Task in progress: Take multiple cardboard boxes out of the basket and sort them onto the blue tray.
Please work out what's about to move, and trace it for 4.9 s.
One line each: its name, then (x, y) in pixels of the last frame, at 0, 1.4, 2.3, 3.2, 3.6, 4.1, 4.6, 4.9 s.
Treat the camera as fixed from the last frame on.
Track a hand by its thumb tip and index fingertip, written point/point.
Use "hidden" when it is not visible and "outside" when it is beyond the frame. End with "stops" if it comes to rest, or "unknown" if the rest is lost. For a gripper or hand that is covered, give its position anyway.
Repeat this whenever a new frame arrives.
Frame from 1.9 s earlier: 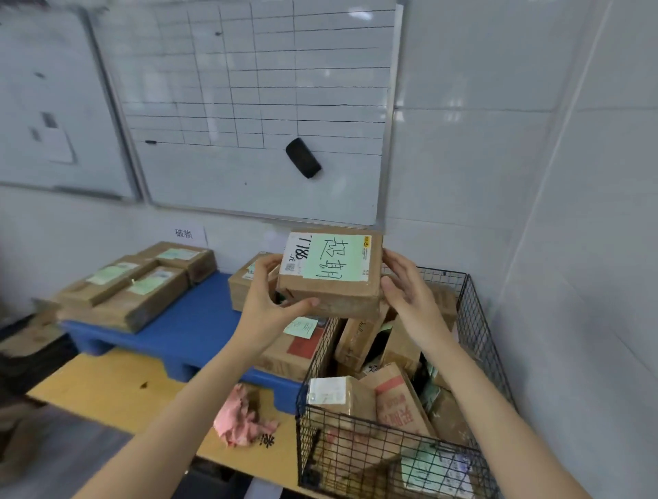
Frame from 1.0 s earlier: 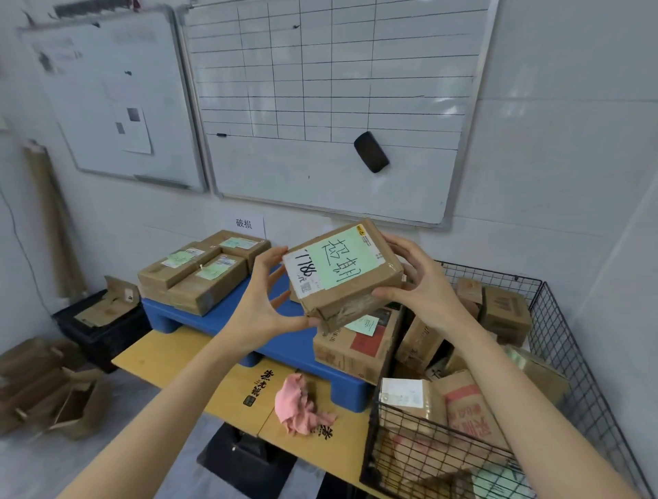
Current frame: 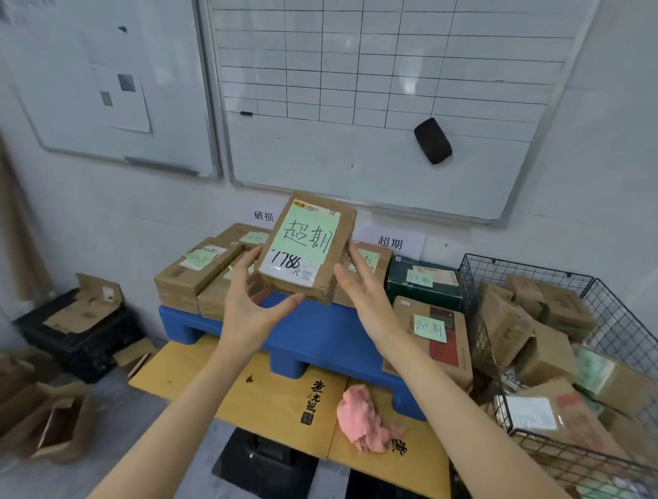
small cardboard box marked 1786: (307, 246) (340, 311) (341, 316) (350, 318) (367, 321) (366, 312) (386, 319) (386, 319)
left hand: (309, 294)/(267, 247) (313, 301)/(313, 283) (313, 309)/(316, 293) (332, 321)/(337, 304) (353, 327)/(354, 305) (384, 320)/(384, 300) (515, 356)/(501, 316) (538, 376)/(528, 330)
right hand: (337, 268)/(349, 239) (343, 311)/(359, 299) (330, 323)/(350, 309) (370, 320)/(391, 313) (391, 334)/(415, 327) (423, 322)/(442, 299) (577, 379)/(594, 343) (582, 396)/(587, 362)

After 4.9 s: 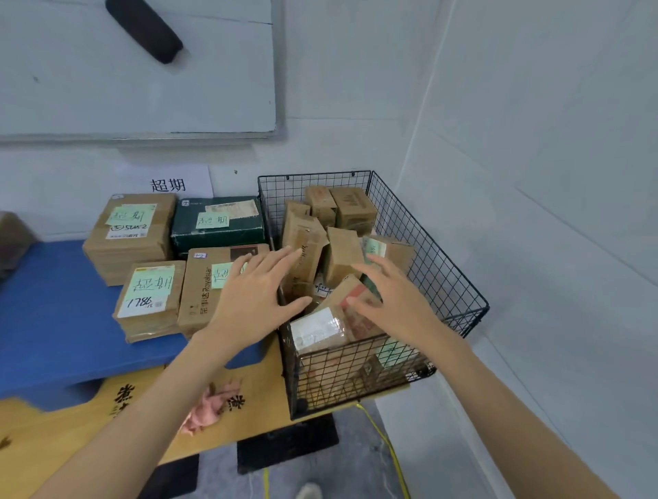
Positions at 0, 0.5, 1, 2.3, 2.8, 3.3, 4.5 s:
small cardboard box marked 7917: (321, 336) (320, 332) (333, 315) (371, 178) (279, 187) outside outside
left hand: (309, 296)/(297, 250) (325, 290)/(315, 252) (340, 303)/(326, 269) (365, 224)/(327, 177) (286, 246)/(224, 195) outside outside
right hand: (347, 297)/(350, 261) (320, 315)/(315, 290) (348, 313)/(337, 294) (375, 226)/(387, 164) (296, 239)/(298, 169) outside outside

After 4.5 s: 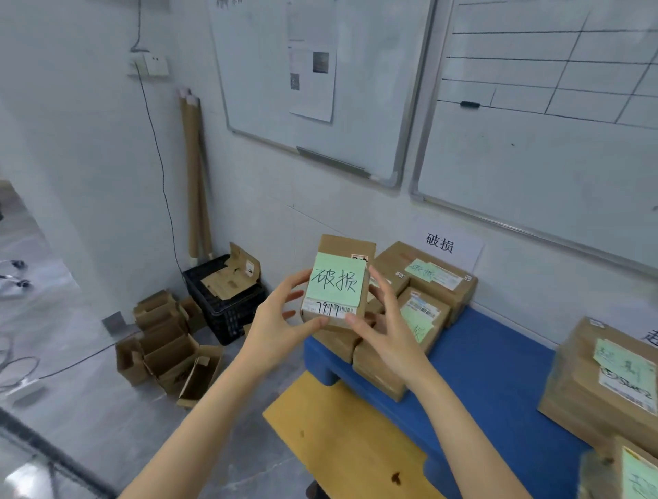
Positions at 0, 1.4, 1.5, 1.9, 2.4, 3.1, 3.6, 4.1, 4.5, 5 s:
small cardboard box marked 7917: (339, 280) (390, 220) (391, 222) (388, 218) (393, 224) hidden hidden hidden hidden hidden
left hand: (328, 315)/(313, 268) (361, 245)/(363, 226) (364, 244)/(366, 226) (372, 233)/(378, 222) (442, 263)/(454, 247) outside unknown
right hand: (344, 314)/(367, 264) (394, 239)/(414, 226) (397, 241)/(414, 229) (402, 242)/(418, 231) (492, 290)/(527, 275) unknown

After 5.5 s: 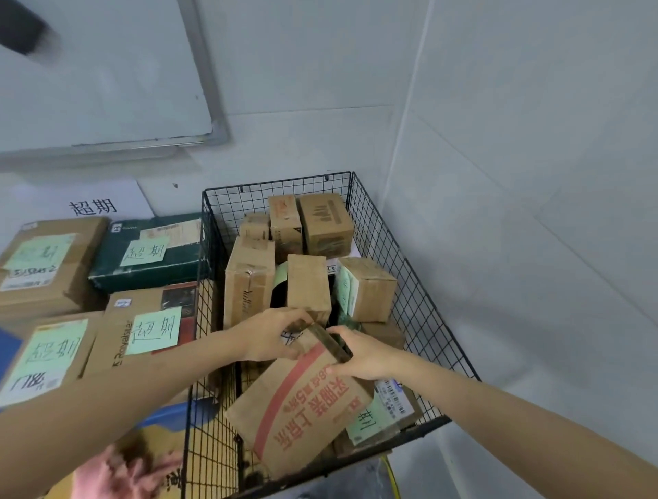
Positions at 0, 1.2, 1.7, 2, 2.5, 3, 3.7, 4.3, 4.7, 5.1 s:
cardboard box with red curved stripe: (299, 401) (317, 228) (320, 151) (318, 159) (290, 154) (271, 141) (303, 151) (296, 162) (286, 152) (278, 145)
left hand: (301, 352)/(312, 324) (297, 243)/(286, 164) (295, 195)/(277, 99) (297, 202)/(285, 107) (227, 181)/(171, 102) (220, 176)/(155, 103) (229, 185)/(196, 144) (236, 212)/(193, 132) (236, 219)/(189, 153) (243, 223)/(202, 160)
right hand: (328, 369)/(325, 329) (341, 235)/(330, 159) (353, 192)/(360, 86) (348, 193)/(343, 95) (369, 193)/(370, 105) (348, 213)/(362, 107) (359, 175)/(381, 126) (362, 182)/(372, 127) (349, 158)/(391, 64) (347, 122)/(377, 48)

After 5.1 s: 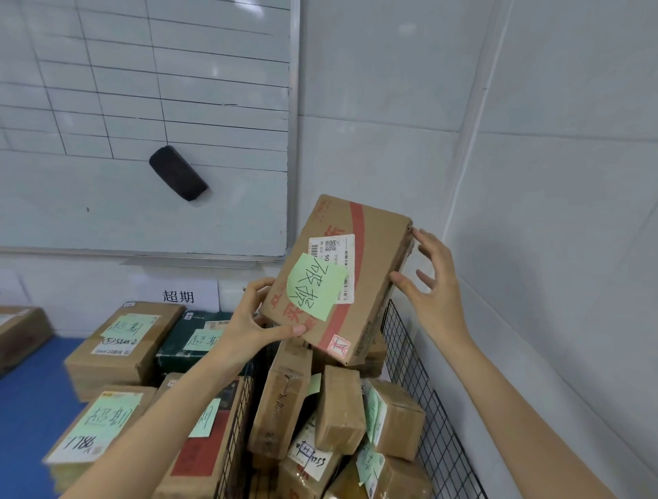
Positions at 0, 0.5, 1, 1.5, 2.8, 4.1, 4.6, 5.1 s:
cardboard box with red curved stripe: (337, 278) (325, 245) (330, 243) (319, 246) (72, 301) outside outside outside
left hand: (303, 332)/(284, 282) (312, 300)/(274, 257) (318, 305)/(283, 250) (313, 303)/(257, 246) outside outside outside outside
right hand: (389, 273)/(413, 230) (366, 290)/(376, 256) (387, 282)/(399, 253) (366, 276)/(390, 236) (111, 344)/(151, 241) outside outside outside/(20, 289)

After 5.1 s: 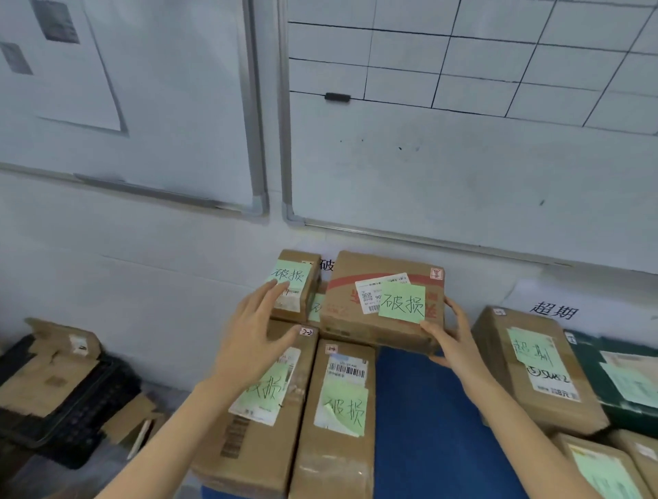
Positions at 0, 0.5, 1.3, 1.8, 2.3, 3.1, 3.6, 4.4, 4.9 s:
cardboard box with red curved stripe: (382, 300) (372, 303) (376, 304) (371, 304) (361, 298) stops
left hand: (301, 324)/(287, 282) (292, 312)/(286, 275) (268, 364)/(262, 324) (271, 374)/(266, 329) (275, 336)/(269, 295) outside outside outside outside
right hand: (421, 321)/(442, 295) (405, 313)/(421, 296) (407, 317)/(421, 301) (401, 316)/(415, 302) (406, 306)/(422, 291) outside unknown

